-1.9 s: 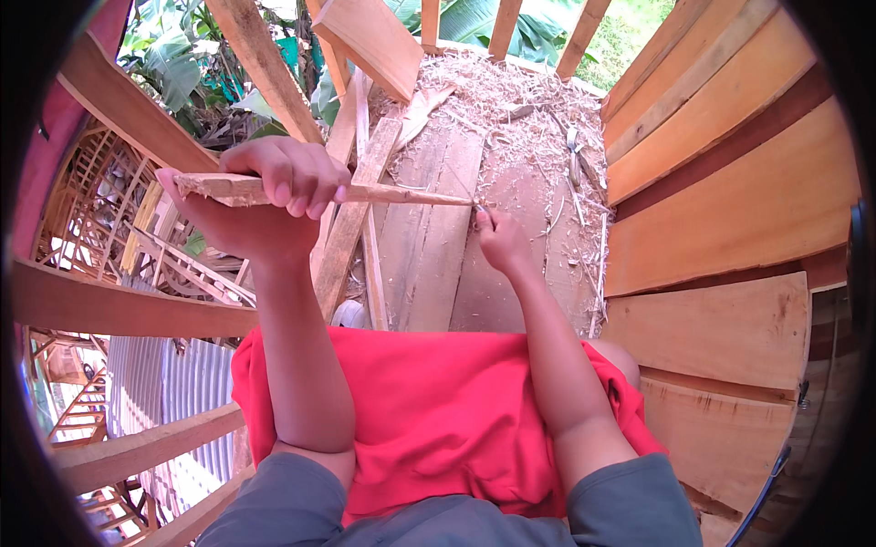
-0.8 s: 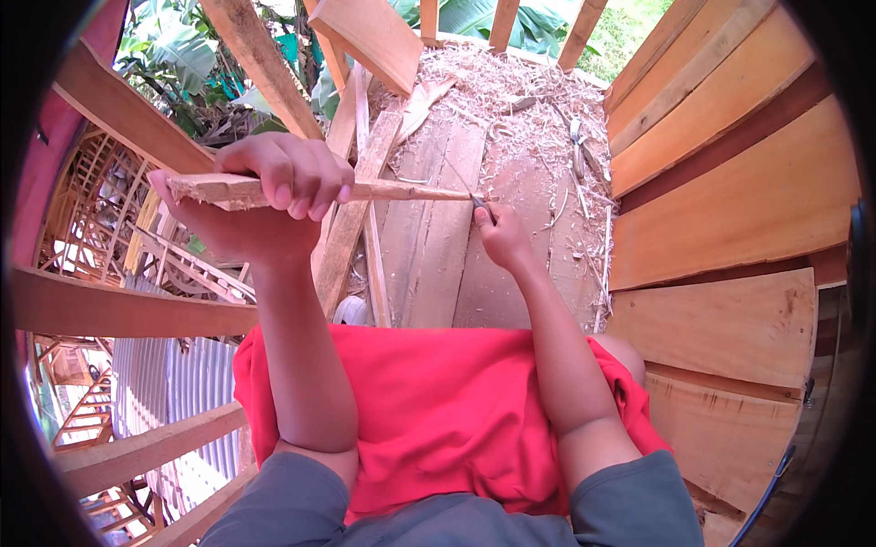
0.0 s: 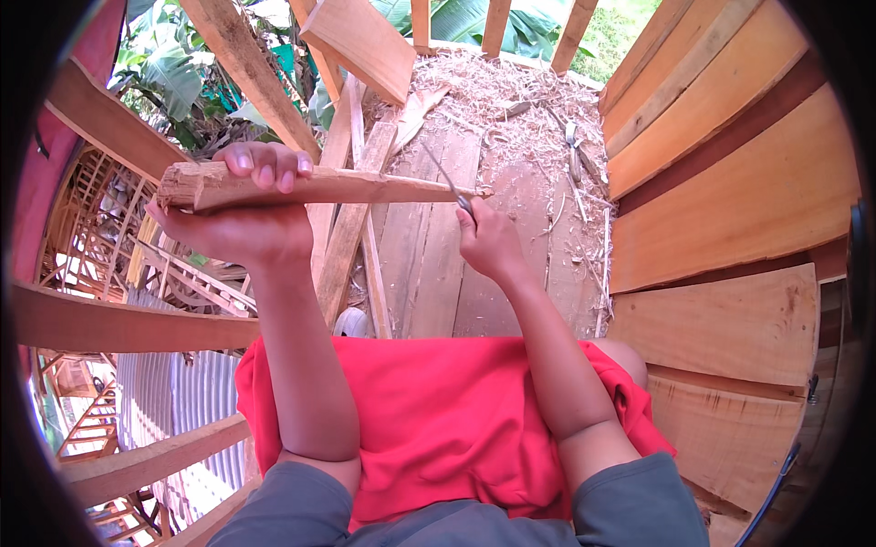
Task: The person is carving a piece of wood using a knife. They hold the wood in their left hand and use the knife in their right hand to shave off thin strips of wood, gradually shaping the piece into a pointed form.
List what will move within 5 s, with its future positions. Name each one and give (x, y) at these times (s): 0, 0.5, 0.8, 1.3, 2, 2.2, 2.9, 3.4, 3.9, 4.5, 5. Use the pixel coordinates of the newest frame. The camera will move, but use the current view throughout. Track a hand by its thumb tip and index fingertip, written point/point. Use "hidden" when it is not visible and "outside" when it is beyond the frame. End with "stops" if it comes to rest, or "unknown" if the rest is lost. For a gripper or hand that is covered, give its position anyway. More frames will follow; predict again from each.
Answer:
small carving knife: (457, 196) (455, 191) (484, 199) (481, 202) (475, 196) (490, 203) (491, 203) (485, 194) (462, 190) (478, 189) (485, 198)
left hand: (143, 215)/(235, 176) (141, 217)/(235, 175) (146, 207)/(242, 170) (150, 206)/(257, 171) (150, 209)/(257, 180) (152, 204)/(263, 179) (157, 195)/(262, 176) (153, 203)/(261, 182) (148, 211)/(250, 179) (148, 211)/(255, 170) (152, 206)/(256, 178)
right hand: (471, 212)/(477, 220) (470, 209)/(475, 214) (479, 210)/(486, 216) (487, 214)/(494, 216) (485, 208)/(489, 218) (498, 211)/(506, 215) (484, 208)/(486, 215) (497, 209)/(501, 214) (475, 202)/(479, 213) (479, 204)/(486, 216) (489, 209)/(495, 218)

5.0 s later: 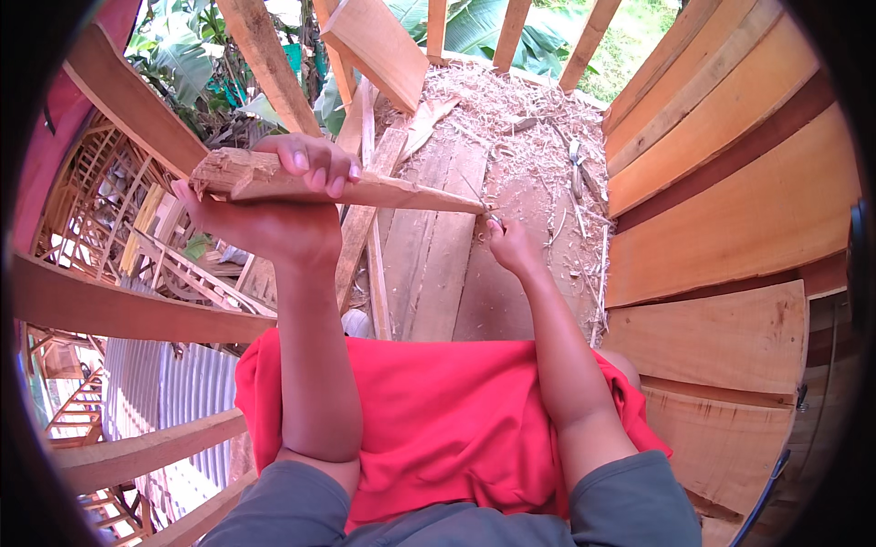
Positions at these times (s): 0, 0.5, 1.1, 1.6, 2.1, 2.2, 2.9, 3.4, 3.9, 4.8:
small carving knife: (489, 212) (465, 203) (484, 210) (486, 215) (508, 194) (496, 196) (496, 209) (496, 209) (486, 199) (577, 188)
left hand: (173, 192)/(286, 176) (174, 191)/(302, 195) (177, 193)/(312, 214) (178, 185)/(305, 199) (177, 183)/(297, 190) (176, 187)/(297, 192) (175, 187)/(277, 179) (174, 183)/(277, 181) (180, 178)/(289, 185) (178, 180)/(299, 189)
right hand: (492, 223)/(497, 232) (492, 207)/(490, 228) (509, 220)/(512, 241) (507, 215)/(504, 236) (516, 204)/(518, 222) (513, 208)/(508, 224) (511, 217)/(503, 228) (509, 215)/(500, 231) (490, 209)/(494, 234) (571, 189)/(570, 208)

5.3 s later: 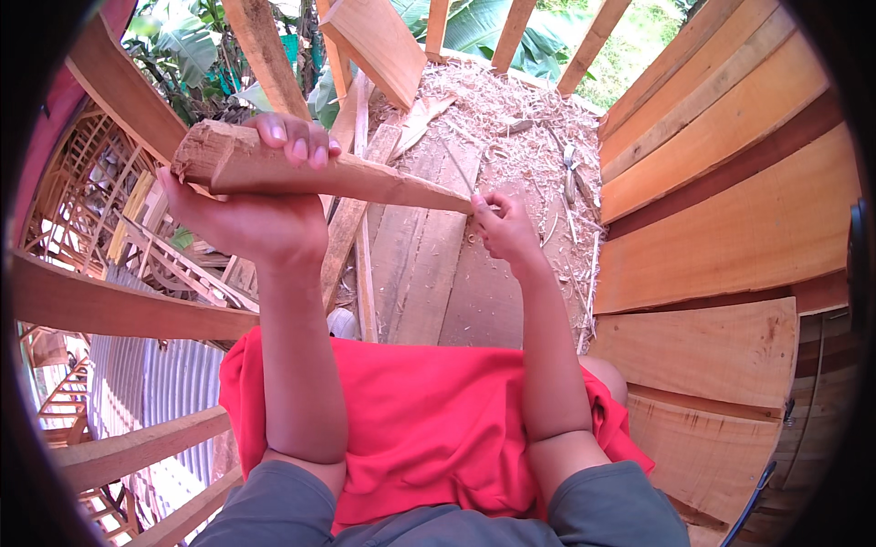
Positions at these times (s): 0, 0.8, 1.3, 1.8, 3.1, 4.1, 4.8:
tapered wooden stake: (323, 175) (347, 204) (352, 197) (327, 203) (335, 216) (356, 235) (364, 203)
small carving knife: (469, 189) (440, 194) (466, 195) (446, 189) (449, 203) (470, 204) (446, 204)
left hand: (163, 178)/(266, 143) (162, 240)/(313, 190) (169, 229)/(317, 176) (169, 240)/(325, 190) (158, 229)/(286, 224) (178, 224)/(327, 251) (168, 223)/(284, 224)
right hand: (479, 196)/(479, 214) (475, 208)/(466, 232) (481, 212)/(469, 236) (474, 207)/(464, 229) (473, 216)/(462, 237) (484, 225)/(463, 249) (473, 209)/(461, 226)

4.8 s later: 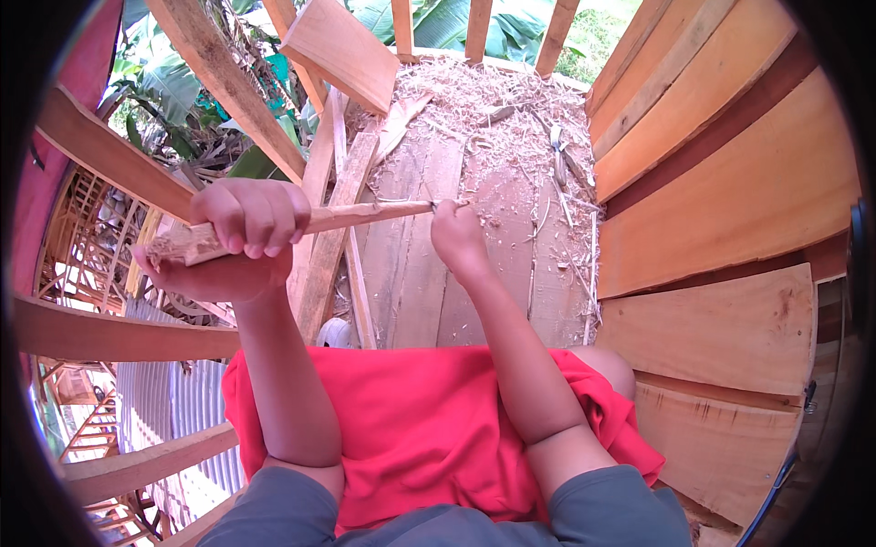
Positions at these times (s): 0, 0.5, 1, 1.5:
tapered wooden stake: (301, 222) (344, 211) (317, 242) (300, 161)
small carving knife: (433, 202) (491, 207) (464, 180) (492, 153)
left hand: (138, 264)/(233, 251) (143, 241)/(236, 231) (189, 231)/(290, 216) (206, 151)/(325, 148)
right hand: (460, 205)/(453, 223) (487, 211)/(478, 231) (486, 196)/(498, 222) (489, 177)/(489, 197)

